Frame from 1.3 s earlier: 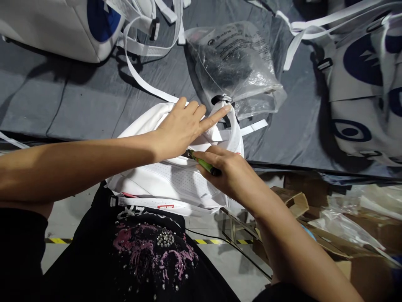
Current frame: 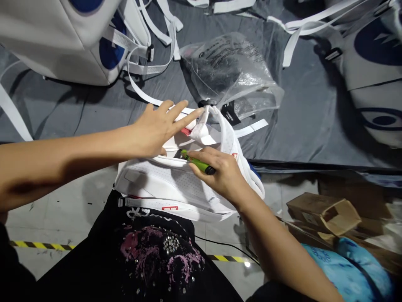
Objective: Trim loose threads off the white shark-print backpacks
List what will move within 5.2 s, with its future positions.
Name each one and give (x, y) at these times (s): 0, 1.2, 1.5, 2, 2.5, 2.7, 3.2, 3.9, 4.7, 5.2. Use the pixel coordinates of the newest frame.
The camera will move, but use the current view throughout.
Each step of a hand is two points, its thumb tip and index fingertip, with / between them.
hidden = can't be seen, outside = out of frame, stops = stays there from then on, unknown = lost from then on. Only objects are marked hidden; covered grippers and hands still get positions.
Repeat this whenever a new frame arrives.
green utility knife: (197, 163) (186, 159) (179, 160) (175, 160) (170, 160) (171, 161) (171, 158) hidden hidden hidden
white shark-print backpack: (185, 170) (192, 171) (191, 171) (186, 173) (184, 172) (183, 173) (184, 171) (185, 173) (177, 185) (174, 180)
small black tag: hidden hidden hidden hidden hidden hidden hidden (230, 113) (182, 140) (172, 153)
left hand: (169, 150)/(201, 109) (155, 143)/(189, 106) (156, 142)/(186, 101) (154, 141)/(185, 107) (156, 140)/(185, 107) (155, 139)/(184, 107) (154, 138)/(182, 108) (155, 137)/(180, 108) (156, 142)/(184, 105) (152, 158)/(154, 135)
right hand: (189, 163)/(183, 155) (176, 160)/(173, 153) (172, 157)/(168, 153) (168, 158)/(164, 152) (165, 158)/(163, 153) (166, 156)/(164, 152) (163, 156)/(160, 153) (235, 122)/(229, 121) (199, 143)/(186, 141) (177, 153)/(172, 154)

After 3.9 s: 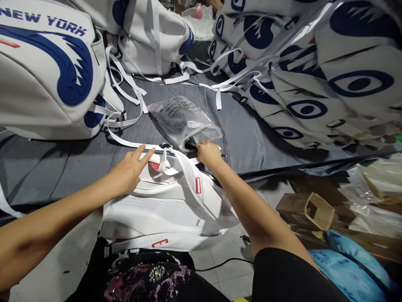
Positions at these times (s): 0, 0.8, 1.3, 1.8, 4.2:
white shark-print backpack: (166, 203) (162, 216) (158, 212) (157, 210) hidden
small black tag: (193, 145) (157, 175) (153, 186) (144, 190) hidden
left hand: (136, 175)/(152, 150) (137, 180)/(155, 148) (135, 195)/(135, 174) (129, 198)/(133, 192) unknown
right hand: (198, 151)/(195, 151) (170, 175)/(160, 176) (156, 185)/(154, 187) (153, 190)/(151, 189) (9, 159)/outside

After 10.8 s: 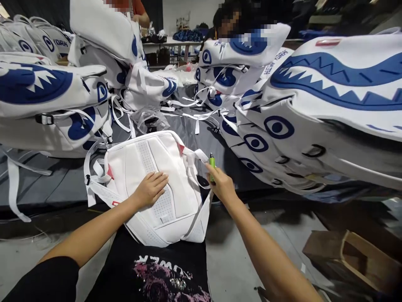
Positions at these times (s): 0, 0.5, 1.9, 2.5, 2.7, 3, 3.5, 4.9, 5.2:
green utility knife: (212, 169) (200, 176) (199, 173) (200, 171) (200, 170) (198, 170) (199, 170) (178, 196) (183, 190)
white shark-print backpack: (154, 186) (149, 183) (142, 168) (141, 169) (141, 169) (141, 169) (143, 169) (161, 203) (164, 199)
left hand: (164, 190)/(169, 182) (185, 174)/(178, 167) (181, 178)/(176, 177) (180, 177)/(176, 174) (180, 177)/(176, 174) (179, 177)/(176, 174) (181, 174)/(176, 171) (158, 168)/(163, 145) (163, 177)/(183, 151)
right hand: (205, 174)/(197, 166) (196, 180)/(194, 169) (188, 168)/(190, 172) (188, 167)/(190, 171) (188, 166)/(190, 171) (187, 166)/(189, 171) (188, 167)/(189, 172) (168, 190)/(164, 178) (172, 187)/(169, 178)

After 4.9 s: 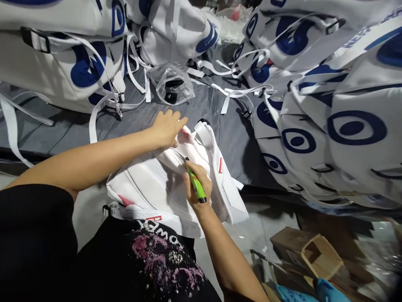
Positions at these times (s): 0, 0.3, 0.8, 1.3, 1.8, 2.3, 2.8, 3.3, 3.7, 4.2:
green utility knife: (196, 182) (203, 177) (204, 162) (202, 162) (201, 160) (192, 158) (195, 159) (194, 159) (193, 158) (187, 165)
white shark-print backpack: (173, 183) (176, 178) (178, 174) (176, 168) (177, 167) (173, 166) (173, 165) (174, 165) (176, 165) (177, 171)
left hand: (175, 144)/(185, 118) (177, 155)/(210, 131) (183, 149)/(208, 128) (186, 146)/(206, 125) (188, 146)/(207, 124) (191, 147)/(207, 124) (189, 143)/(206, 124) (187, 143)/(205, 124) (185, 138)/(204, 125) (181, 144)/(201, 127)
right hand: (185, 172)/(184, 159) (191, 170)/(189, 160) (193, 161)/(193, 155) (194, 160)/(191, 158) (193, 159)/(192, 156) (188, 158)/(183, 154) (189, 158)/(184, 155) (187, 158)/(183, 156) (187, 157)/(183, 154) (182, 163)/(178, 158)

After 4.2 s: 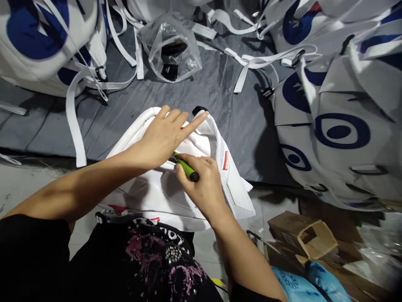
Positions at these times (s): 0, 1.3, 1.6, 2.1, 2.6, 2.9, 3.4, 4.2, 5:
green utility knife: (185, 167) (170, 160) (171, 161) (170, 157) (163, 154) stops
white shark-print backpack: (173, 174) (182, 177) (181, 177) (177, 174) (175, 171) (175, 172) (172, 171) stops
left hand: (179, 139)/(206, 114) (149, 151)/(175, 107) (146, 144)/(175, 109) (143, 142)/(163, 103) (144, 139)/(163, 106) stops
right hand: (179, 165)/(175, 158) (163, 160)/(159, 151) (165, 160)/(161, 151) (162, 157)/(158, 149) (157, 153)/(153, 146) stops

